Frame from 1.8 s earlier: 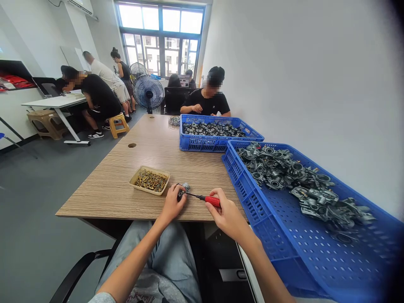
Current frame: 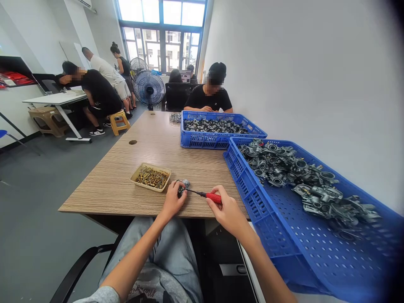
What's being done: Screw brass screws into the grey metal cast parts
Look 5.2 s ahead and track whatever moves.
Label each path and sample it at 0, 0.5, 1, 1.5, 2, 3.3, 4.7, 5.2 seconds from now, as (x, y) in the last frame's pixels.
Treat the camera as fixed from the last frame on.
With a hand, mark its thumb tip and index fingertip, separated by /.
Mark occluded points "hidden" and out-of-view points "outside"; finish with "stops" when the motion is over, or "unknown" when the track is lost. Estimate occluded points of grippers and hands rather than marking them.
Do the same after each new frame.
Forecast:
left hand: (185, 191)/(186, 188) (186, 192)/(185, 188) (186, 192)/(184, 188) (185, 191)/(183, 188) (185, 191)/(183, 188) (184, 191)/(183, 181) (184, 191)/(180, 179) (184, 191)/(181, 179)

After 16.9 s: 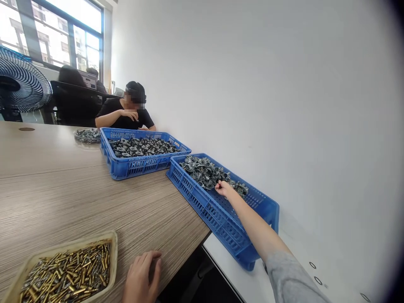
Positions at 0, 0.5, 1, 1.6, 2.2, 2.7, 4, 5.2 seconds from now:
red-handled screwdriver: hidden (221, 180) (221, 176) (211, 175) (172, 258) (180, 244) (185, 238) (186, 237)
grey metal cast part: hidden (226, 176) (227, 165) (203, 154) (151, 233) (152, 238) (160, 236) (160, 234)
left hand: (160, 261)/(161, 257) (160, 261)/(161, 258) (161, 260)/(161, 259) (156, 259)/(159, 256) (154, 268)/(154, 276) (163, 270)/(162, 272) (74, 269)/(77, 265) (153, 237)/(154, 234)

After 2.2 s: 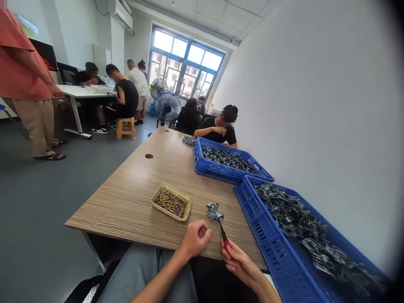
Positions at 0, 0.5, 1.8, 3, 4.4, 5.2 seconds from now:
red-handled screwdriver: (224, 238) (232, 239) (239, 238) stops
grey metal cast part: (215, 211) (213, 217) (220, 218) stops
left hand: (211, 230)/(209, 235) (215, 240)/(214, 240) (176, 198)/(177, 197) (214, 216)/(216, 214) (214, 215)/(215, 215) (211, 220)/(212, 219)
right hand: (228, 246)/(223, 246) (234, 241)/(230, 243) (240, 242)/(236, 243) stops

